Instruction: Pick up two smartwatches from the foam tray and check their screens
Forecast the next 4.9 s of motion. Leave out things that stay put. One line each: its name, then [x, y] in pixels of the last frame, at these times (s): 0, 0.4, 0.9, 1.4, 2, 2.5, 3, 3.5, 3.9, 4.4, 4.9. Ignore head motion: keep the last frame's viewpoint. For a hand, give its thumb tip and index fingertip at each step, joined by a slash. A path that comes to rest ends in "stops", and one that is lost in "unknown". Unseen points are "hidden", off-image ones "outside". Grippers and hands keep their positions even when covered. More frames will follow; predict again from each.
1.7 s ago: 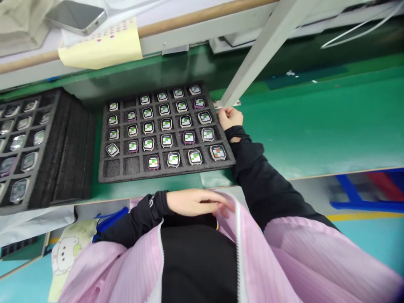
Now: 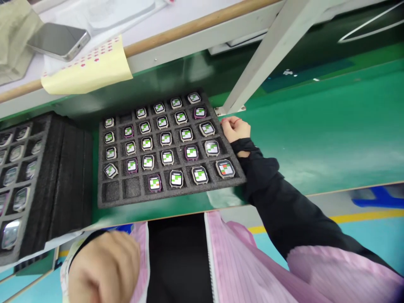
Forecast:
purple smartwatch: [155, 183] [155, 183] [155, 183] [155, 183] [155, 184] [155, 184] [143, 170] [124, 97] [123, 101] [127, 103] [122, 102]
silver smartwatch: [225, 168] [225, 168] [225, 168] [225, 168] [218, 170] [218, 172] [217, 163] [159, 85] [154, 93] [158, 92] [159, 86]
right hand: [222, 121]/[220, 125] [225, 131]/[221, 130] [236, 131]/[232, 131] [237, 155]/[232, 155] [226, 159]/[228, 172] [221, 164]/[219, 170] [213, 149]/[213, 159] [142, 86]/[147, 76] [145, 60]/[141, 82] [136, 78]/[141, 82] [139, 69]/[142, 76]

